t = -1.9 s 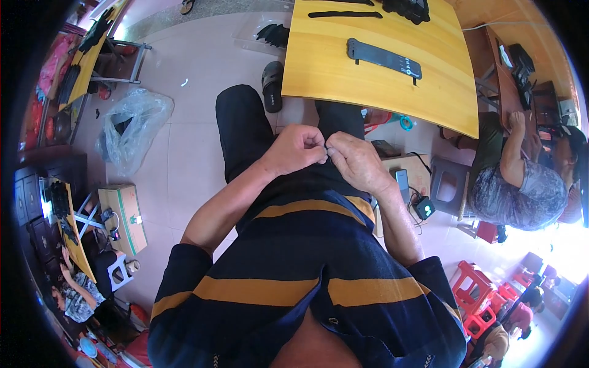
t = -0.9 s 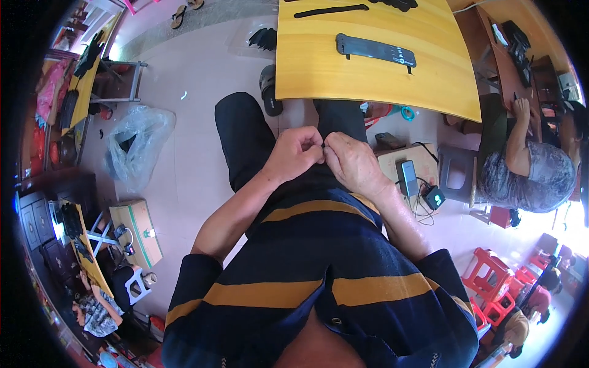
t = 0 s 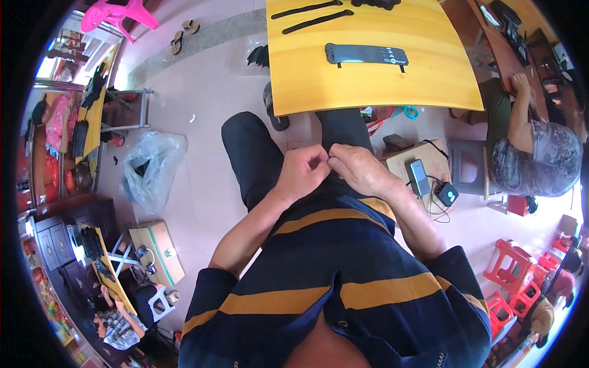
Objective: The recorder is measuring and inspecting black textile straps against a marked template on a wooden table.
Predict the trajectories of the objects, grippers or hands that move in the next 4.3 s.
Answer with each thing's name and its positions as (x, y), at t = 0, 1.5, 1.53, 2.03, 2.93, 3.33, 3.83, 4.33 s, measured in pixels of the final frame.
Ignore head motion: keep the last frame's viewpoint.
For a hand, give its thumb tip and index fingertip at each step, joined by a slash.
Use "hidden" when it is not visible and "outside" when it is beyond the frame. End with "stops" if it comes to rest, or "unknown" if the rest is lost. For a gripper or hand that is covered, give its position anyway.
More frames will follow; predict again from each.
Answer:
black strap with white logo: (329, 158) (357, 139) (364, 134) (459, 148) (424, 142) (420, 147) (418, 142) (394, 114)
black strap with white logo: (328, 158) (340, 142) (332, 139) (165, 160) (260, 67) (263, 45) (311, 39) (303, 41)
left hand: (327, 164)/(324, 165) (321, 140)/(325, 147) (312, 134)/(318, 142) (149, 160)/(153, 164) (272, 30)/(264, 41) (327, 26)/(320, 31) (328, 23)/(318, 33) (368, 134)/(371, 132)
right hand: (333, 161)/(339, 161) (372, 133)/(373, 139) (383, 126)/(382, 131) (489, 134)/(485, 141) (463, 135)/(457, 143) (460, 140)/(453, 147) (453, 132)/(447, 138) (440, 100)/(432, 109)

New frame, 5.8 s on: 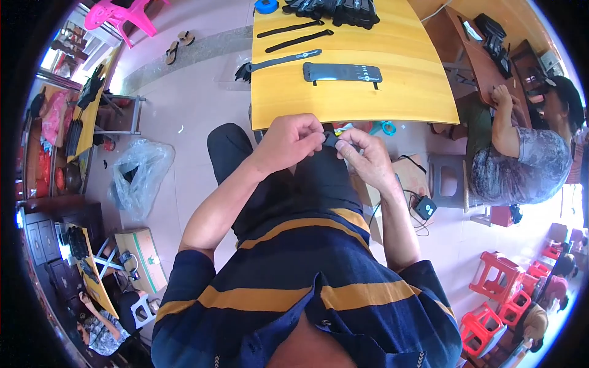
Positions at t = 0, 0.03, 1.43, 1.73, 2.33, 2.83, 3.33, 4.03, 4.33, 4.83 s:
black strap with white logo: (330, 140) (330, 139) (339, 71) (339, 70) (339, 71) (339, 70) (340, 69) (339, 72) (337, 69) (344, 74)
left hand: (322, 137)/(321, 138) (322, 137)/(320, 138) (303, 86)/(300, 91) (304, 86)/(301, 91) (304, 86)/(300, 92) (304, 86)/(299, 91) (305, 85)/(300, 90) (306, 87)/(300, 91) (306, 87)/(300, 84) (325, 113)/(315, 81)
right hand: (339, 145)/(339, 148) (339, 144)/(340, 147) (379, 86)/(377, 86) (380, 86)/(377, 86) (380, 89)/(377, 88) (379, 88)/(376, 88) (378, 88)/(376, 89) (377, 88)/(386, 90) (370, 81)/(377, 65) (318, 114)/(327, 79)

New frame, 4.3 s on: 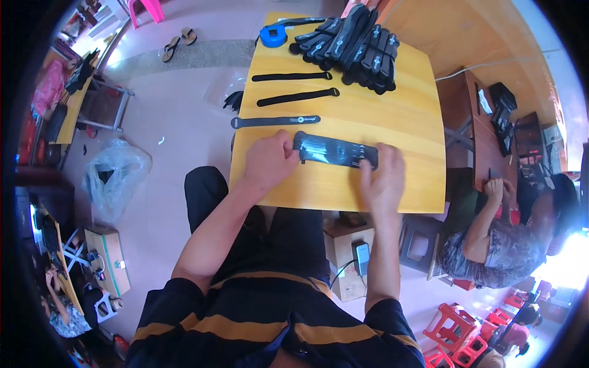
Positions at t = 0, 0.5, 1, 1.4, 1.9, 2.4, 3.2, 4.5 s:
black strap with white logo: (275, 121) (275, 121) (275, 121) (275, 121) (275, 121) (275, 121) (275, 121) (322, 158)
left hand: (293, 154)/(287, 148) (308, 188)/(304, 150) (304, 184)/(301, 144) (305, 186)/(305, 144) (312, 186)/(308, 145) (311, 189)/(307, 146) (307, 185)/(304, 145) (308, 169)/(293, 164)
right hand: (364, 163)/(376, 147) (300, 186)/(318, 149) (338, 173)/(376, 156) (291, 177)/(314, 140) (345, 169)/(381, 149) (316, 116)/(351, 99) (399, 142)/(422, 132) (329, 173)/(341, 132)

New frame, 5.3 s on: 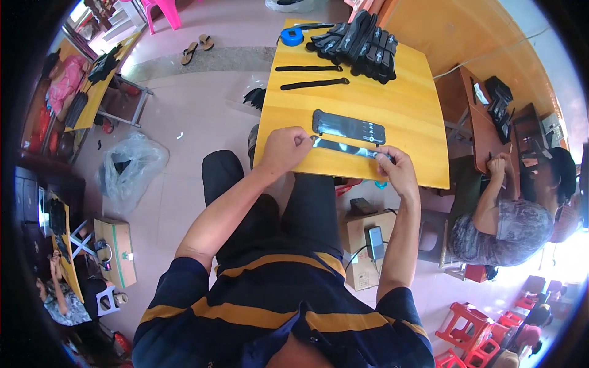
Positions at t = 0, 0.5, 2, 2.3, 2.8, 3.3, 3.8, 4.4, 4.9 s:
right hand: (378, 155)/(374, 154) (380, 148)/(381, 145) (381, 149)/(381, 146) (380, 149)/(381, 146) (380, 149)/(381, 146) (378, 150)/(381, 147) (379, 149)/(382, 148) (383, 148)/(386, 148) (363, 144)/(365, 130)

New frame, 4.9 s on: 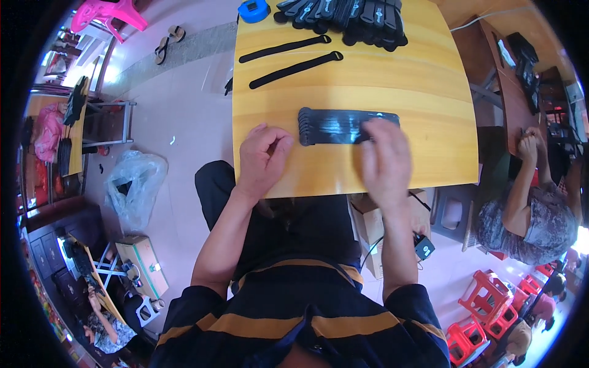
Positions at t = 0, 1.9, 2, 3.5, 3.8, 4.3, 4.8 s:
black strap with buckle: (296, 68) (296, 68) (296, 68) (232, 130) (299, 179) (312, 223) (328, 180)
left hand: (289, 139)/(287, 141) (295, 117)/(292, 110) (293, 110)/(291, 100) (232, 152)/(237, 144) (297, 232)/(301, 226) (268, 189)/(261, 169) (282, 163)/(280, 165)
right hand: (371, 144)/(372, 127) (371, 160)/(403, 137) (373, 161)/(406, 138) (308, 193)/(320, 158) (306, 179)/(292, 162) (317, 206)/(296, 207) (371, 188)/(367, 190)

